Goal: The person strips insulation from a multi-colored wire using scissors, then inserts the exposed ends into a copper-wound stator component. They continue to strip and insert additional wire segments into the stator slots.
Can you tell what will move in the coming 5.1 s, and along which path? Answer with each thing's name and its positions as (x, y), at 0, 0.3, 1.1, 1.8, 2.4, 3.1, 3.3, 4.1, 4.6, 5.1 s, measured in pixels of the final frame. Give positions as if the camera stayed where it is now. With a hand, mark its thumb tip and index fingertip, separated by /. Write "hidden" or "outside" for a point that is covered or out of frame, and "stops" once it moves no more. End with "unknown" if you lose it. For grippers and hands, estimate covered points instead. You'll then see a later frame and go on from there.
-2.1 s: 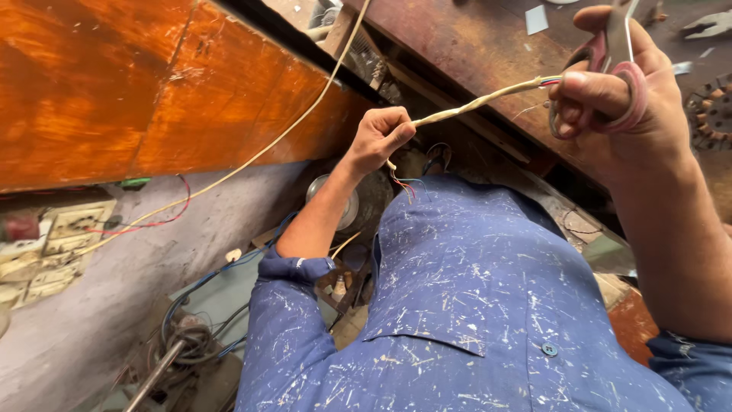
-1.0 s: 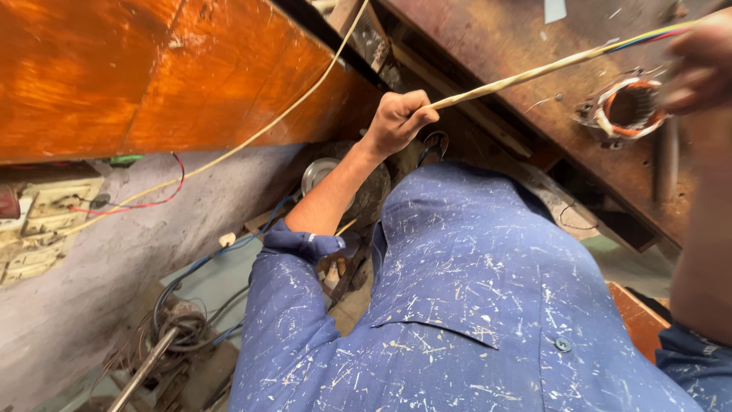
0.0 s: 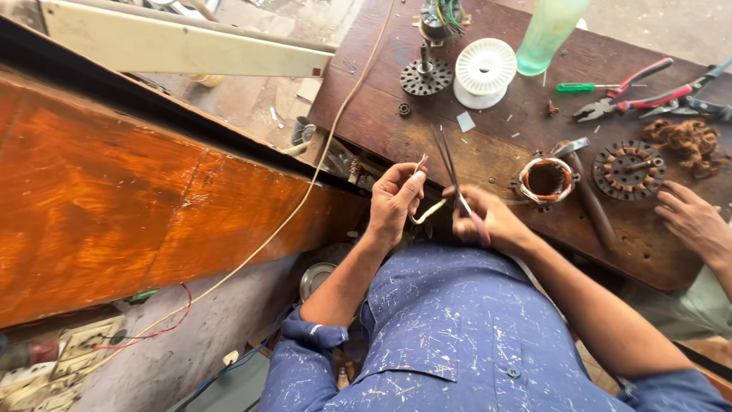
cream-sleeved multi-colored cable: (426, 214) (431, 163) (437, 233) (459, 140) (491, 138) stops
pink-handled scissors: (457, 192) (463, 211) (463, 148) (467, 154) stops
wooden drawer: hidden hidden hidden hidden (563, 263) (559, 278) stops
left hand: (420, 177)/(424, 172) (431, 173)/(433, 165) (423, 186)/(430, 183) (325, 28)/(334, 7) (409, 107)/(382, 95) (368, 275)/(354, 266) (340, 303)/(325, 293) (522, 241)/(521, 242) (499, 253)/(490, 243) (477, 221)/(471, 226)
right hand: (452, 230)/(447, 192) (450, 242)/(448, 195) (453, 166)/(466, 144) (524, 256)/(524, 250) (537, 268)/(555, 262) (490, 243)/(497, 244) (489, 234)/(497, 233) (514, 284)/(510, 274) (543, 288)/(542, 280) (561, 288)/(562, 281)

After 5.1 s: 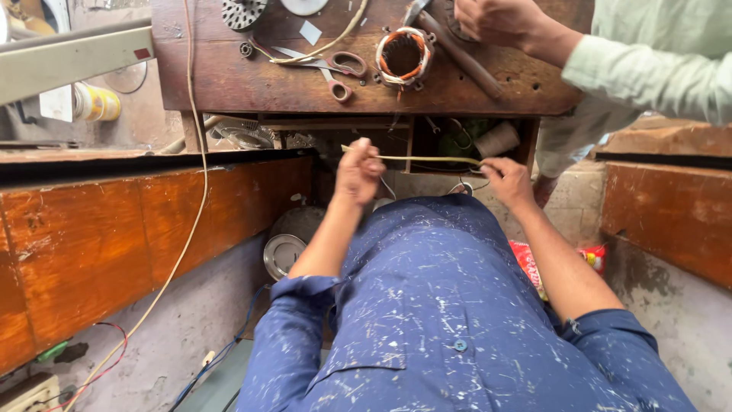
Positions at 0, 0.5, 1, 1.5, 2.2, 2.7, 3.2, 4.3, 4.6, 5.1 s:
pink-handled scissors: (327, 66) (327, 66) (327, 66) (327, 66) (352, 105) (396, 168) (418, 176) (468, 185) (461, 192) (455, 190)
long thin yellow sleeving: (423, 159) (422, 143) (443, 136) (390, 171) (427, 149) (447, 143) (450, 134) (457, 145) (454, 143) (459, 155)
left hand: (367, 131)/(366, 138) (361, 171)/(361, 165) (395, 159)/(394, 151) (382, 161)/(378, 156) (364, 145)/(366, 138) (355, 132)/(355, 127) (391, 147)/(381, 137) (423, 161)/(423, 161) (431, 175)/(434, 176) (427, 174)/(428, 176)
right hand: (474, 158)/(475, 150) (457, 149)/(465, 143) (485, 133)/(491, 124) (372, 133)/(365, 122) (349, 130)/(356, 95) (395, 177)/(396, 171) (421, 183)/(412, 177) (467, 214)/(464, 186) (462, 222)/(463, 188) (458, 209)/(444, 186)

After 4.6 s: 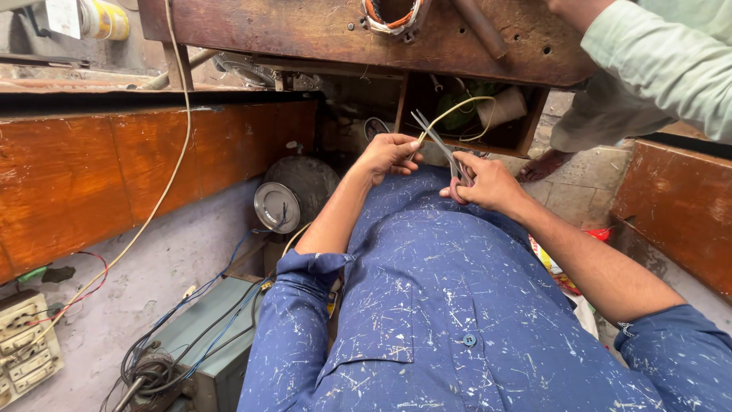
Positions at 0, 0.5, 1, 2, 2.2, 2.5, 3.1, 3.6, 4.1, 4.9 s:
pink-handled scissors: (451, 161) (443, 159) (455, 157) (463, 155) (460, 163) (459, 150) (494, 80) (500, 3) stops
wooden drawer: (471, 117) (471, 117) (471, 117) (471, 117) (471, 117) (471, 117) (471, 117) (471, 117) (457, 113) (373, 67)
long thin yellow sleeving: (463, 103) (466, 117) (484, 127) (477, 103) (473, 107) (475, 114) (428, 98) (428, 98) hidden hidden
short yellow sleeve piece: hidden hidden hidden (433, 132) (433, 133) (429, 129) (420, 121) (401, 119) (346, 98) (398, 100)
left hand: (421, 139)/(426, 140) (415, 139)/(417, 141) (434, 124)/(433, 127) (433, 131)/(436, 137) (434, 133)/(436, 137) (439, 138)/(446, 133) (424, 121)/(430, 116) (404, 117)/(410, 115) (347, 98)/(355, 98) (400, 107)/(412, 83)
right hand: (446, 193)/(454, 157) (442, 180)/(434, 153) (464, 168)/(446, 155) (455, 191)/(464, 152) (450, 194)/(459, 158) (455, 168)/(448, 149) (492, 118)/(509, 66) (420, 110)/(432, 92) (428, 98)/(454, 111) (398, 88)/(396, 96)

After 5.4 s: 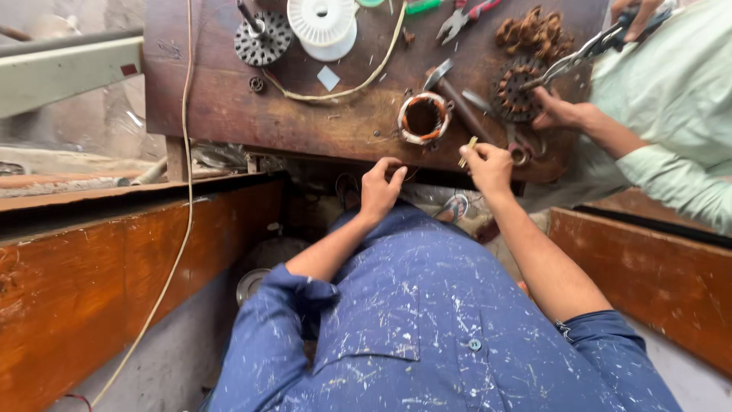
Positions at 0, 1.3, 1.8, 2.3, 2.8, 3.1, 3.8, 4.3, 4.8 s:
short yellow sleeve piece: (468, 151) (442, 139) (456, 143) (493, 144) (508, 140) (504, 139) (492, 140) (490, 140) (485, 142)
left hand: (407, 167)/(402, 159) (402, 155)/(393, 145) (418, 160)/(412, 144) (450, 149)/(447, 144) (471, 148)/(469, 143) (470, 148)/(467, 145) (463, 154)/(459, 150) stops
right hand: (460, 142)/(462, 148) (431, 142)/(438, 126) (448, 140)/(447, 136) (486, 138)/(484, 135) (505, 140)/(500, 134) (501, 140)/(496, 138) (488, 138)/(484, 140) (489, 137)/(483, 139) (480, 141)/(475, 143)

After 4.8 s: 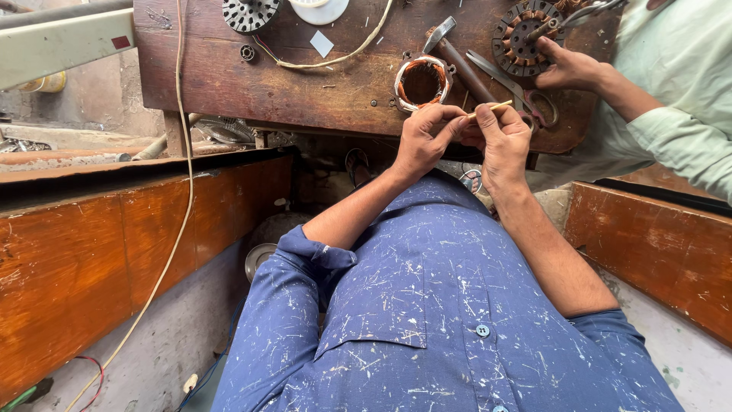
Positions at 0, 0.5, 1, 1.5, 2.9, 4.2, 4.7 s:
short yellow sleeve piece: (489, 109) (477, 111) (468, 110) (423, 113) (423, 119) stops
short yellow sleeve piece: hidden hidden hidden hidden (450, 57) (440, 67) (434, 76)
left hand: (465, 121)/(464, 115) (452, 126)/(452, 109) (442, 119)/(440, 104) (393, 129)/(393, 111) (418, 85)/(419, 79) (429, 91)/(426, 85) (420, 98)/(415, 87)
right hand: (484, 108)/(479, 111) (465, 113)/(465, 109) (453, 112)/(457, 105) (426, 114)/(428, 100) (446, 62)/(443, 56) (437, 69)/(437, 70) (428, 82)/(426, 77)

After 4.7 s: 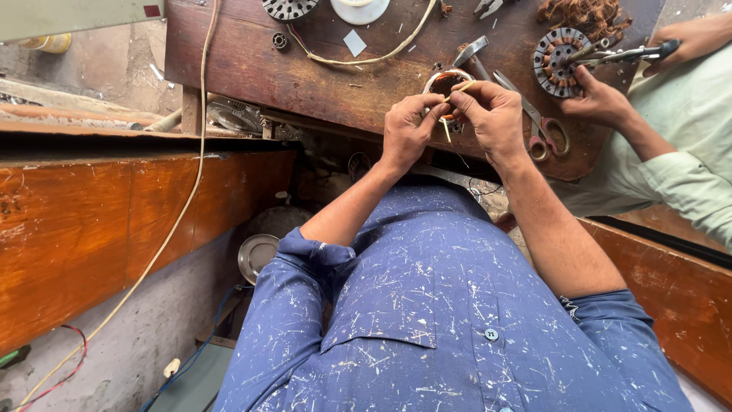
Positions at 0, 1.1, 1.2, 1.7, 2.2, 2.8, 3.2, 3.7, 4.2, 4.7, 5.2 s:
short yellow sleeve piece: (460, 90) (444, 76) (444, 76) hidden hidden hidden hidden hidden hidden hidden hidden
short yellow sleeve piece: hidden hidden hidden (500, 51) (498, 25) (484, 30) (496, 23) (493, 25) (464, 55) (462, 60) (443, 71)
left hand: (445, 109)/(441, 98) (401, 133)/(386, 106) (405, 123)/(388, 95) (434, 60)/(437, 53) (465, 70)/(466, 61) (463, 75)/(464, 69) (461, 71)/(463, 64) (465, 71)/(466, 64) (450, 78)/(451, 66) (447, 91)/(442, 68) (455, 77)/(454, 57)
right hand: (455, 95)/(454, 90) (470, 123)/(480, 114) (461, 128)/(477, 122) (486, 64)/(489, 48) (489, 35)/(481, 31) (480, 43)/(474, 40) (486, 38)/(480, 39) (482, 42)/(477, 41) (462, 64)/(458, 60) (457, 69)/(459, 61) (448, 80)/(448, 68)

